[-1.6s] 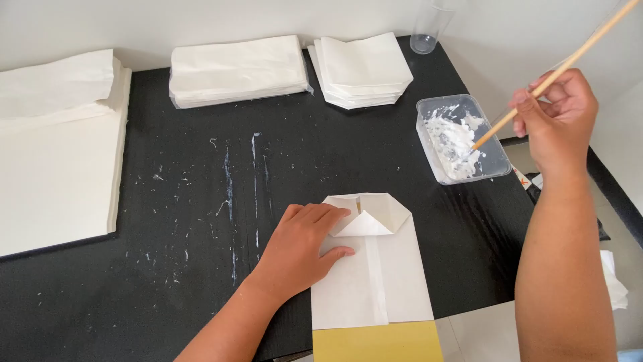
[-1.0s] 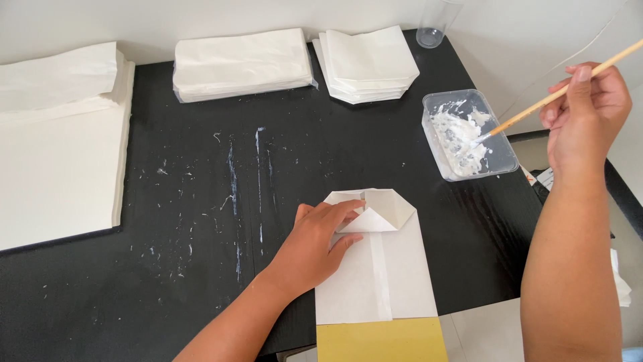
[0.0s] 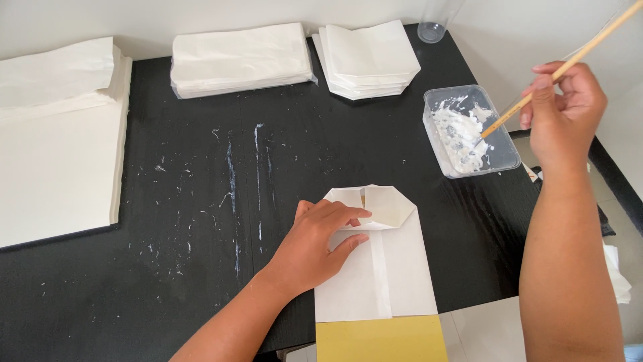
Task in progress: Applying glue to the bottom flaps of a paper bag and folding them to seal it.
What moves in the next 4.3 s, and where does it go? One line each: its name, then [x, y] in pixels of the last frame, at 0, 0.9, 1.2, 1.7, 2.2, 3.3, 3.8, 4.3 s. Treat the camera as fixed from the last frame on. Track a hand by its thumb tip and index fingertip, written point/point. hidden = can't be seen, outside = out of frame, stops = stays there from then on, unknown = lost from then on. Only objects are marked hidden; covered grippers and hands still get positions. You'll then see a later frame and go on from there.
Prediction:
wooden-handled glue brush: [559, 73] [527, 103] [479, 124] [446, 139] [443, 141] [449, 143] [451, 141] [463, 148]
white paper bag with yellow card insert: [376, 271] [372, 269] [375, 265] [373, 254] [371, 255] [372, 255] [372, 254] [369, 259]
left hand: [362, 238]/[370, 220] [372, 257]/[377, 245] [390, 268]/[384, 253] [383, 264]/[383, 258] [378, 260]/[382, 254] [390, 267]/[385, 257] [398, 275]/[383, 258] [364, 260]/[365, 216]
right hand: [541, 69]/[536, 76] [557, 71]/[544, 74] [481, 112]/[469, 105] [423, 153]/[413, 147] [420, 154]/[409, 149] [428, 153]/[418, 146] [421, 158]/[413, 155] [442, 162]/[431, 158]

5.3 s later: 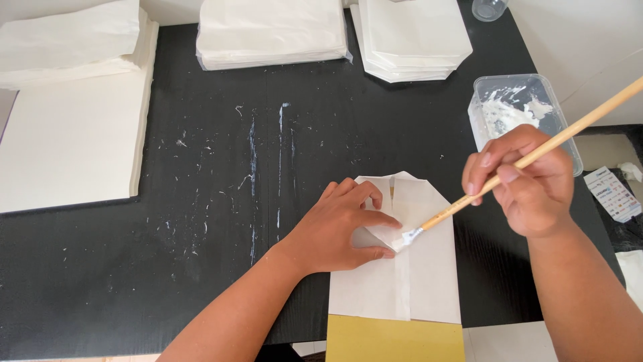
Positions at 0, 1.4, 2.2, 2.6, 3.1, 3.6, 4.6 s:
wooden-handled glue brush: [524, 161] [520, 144] [493, 137] [473, 142] [469, 143] [493, 133] [520, 128]
right hand: [502, 168]/[487, 166] [474, 157]/[470, 158] [475, 136]/[468, 134] [453, 137]/[455, 137] [448, 141]/[451, 137] [465, 130]/[474, 133] [484, 126]/[491, 129]

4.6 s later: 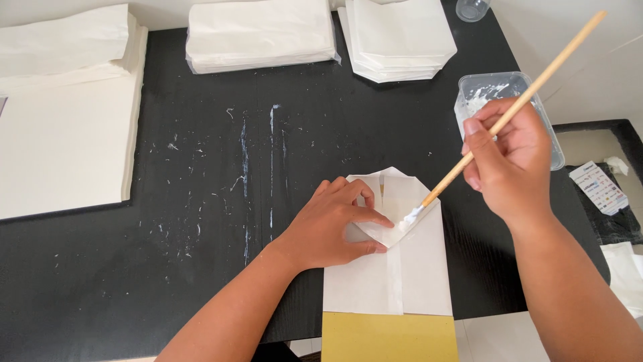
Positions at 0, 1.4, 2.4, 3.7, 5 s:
wooden-handled glue brush: [502, 122] [546, 124] [519, 79] stops
left hand: [382, 252]/[391, 229] [383, 252]/[390, 230] [359, 219]/[364, 195] [325, 220]/[332, 208] [360, 216]/[350, 176]
right hand: [469, 121]/[476, 124] [554, 90]/[554, 88] [404, 211]/[387, 163] [364, 216]/[344, 200] [411, 194]/[382, 166]

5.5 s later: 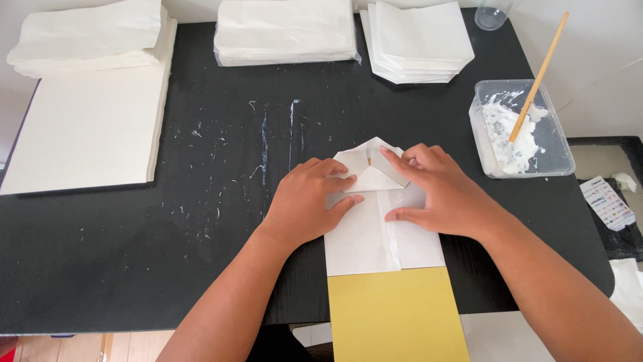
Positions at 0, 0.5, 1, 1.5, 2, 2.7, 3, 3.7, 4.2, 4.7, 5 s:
white paper bag with yellow card insert: [386, 252] [385, 253] [385, 252] [384, 252] [385, 254] [385, 254] [384, 254] [385, 255] [381, 265] [383, 284] [382, 297]
left hand: [355, 199]/[353, 181] [349, 198]/[351, 183] [347, 190]/[354, 180] [346, 190]/[355, 181] [356, 196]/[369, 184] [356, 199]/[365, 179] [355, 194]/[363, 176] [349, 196]/[355, 161] [360, 212]/[348, 150] [360, 255]/[360, 189] [361, 261]/[368, 210]
right hand: [387, 218]/[384, 155] [419, 179]/[407, 131] [418, 193]/[399, 145] [415, 202]/[389, 155] [399, 199]/[380, 154] [405, 195]/[387, 160] [404, 193]/[383, 161] [408, 182]/[389, 148] [402, 202]/[395, 142] [438, 187]/[443, 201] outside/[452, 350]

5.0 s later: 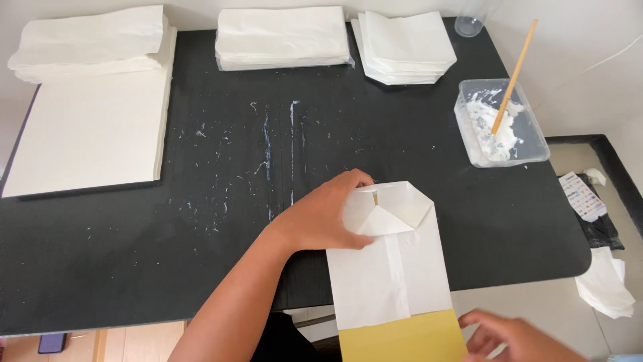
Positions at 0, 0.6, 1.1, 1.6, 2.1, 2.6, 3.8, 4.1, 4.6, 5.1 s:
wooden-handled glue brush: [513, 81] [513, 81] [513, 81] [513, 81] [513, 81] [510, 86] [594, 64] [594, 62] [591, 74] [599, 68]
white paper bag with yellow card insert: [389, 271] [382, 267] [383, 261] [380, 250] [379, 236] [383, 237] stops
left hand: [369, 240]/[372, 195] [363, 195]/[363, 155] [357, 185]/[358, 176] [359, 198]/[363, 186] [353, 188]/[348, 145] [356, 180]/[349, 149] [361, 182]/[360, 154] stops
right hand: [458, 355]/[452, 326] [445, 325]/[436, 301] [456, 284]/[446, 256] [383, 158]/[373, 137] [388, 154]/[376, 138] [509, 69]/[512, 76] [589, 49]/[590, 52] [589, 58]/[582, 59] [590, 64]/[590, 67] [594, 59]/[592, 60]

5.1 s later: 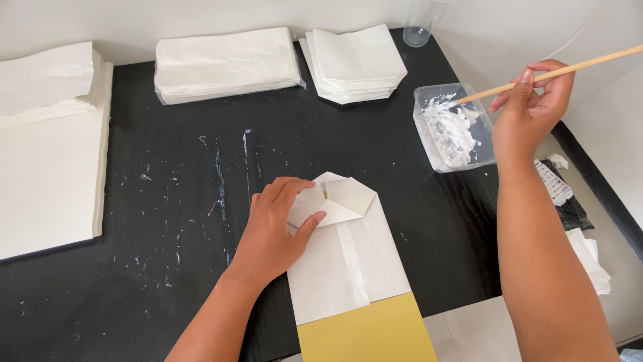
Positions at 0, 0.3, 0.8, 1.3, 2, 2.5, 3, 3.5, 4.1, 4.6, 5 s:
left hand: [318, 215]/[313, 188] [318, 215]/[313, 188] [318, 216]/[313, 190] [318, 216]/[314, 190] [318, 216]/[314, 190] [318, 217]/[316, 191] [319, 218]/[315, 191] [319, 218]/[315, 191] [319, 218]/[315, 190] [319, 219]/[317, 196] [334, 237]/[334, 208]
right hand: [532, 70]/[530, 71] [525, 72]/[520, 72] [520, 69]/[522, 75] [552, 67]/[547, 71] [542, 68]/[539, 65] [546, 66]/[544, 64] [534, 66]/[532, 66] [530, 63]/[528, 74] [528, 61]/[530, 77] [530, 73]/[526, 74] [567, 66]/[554, 74]

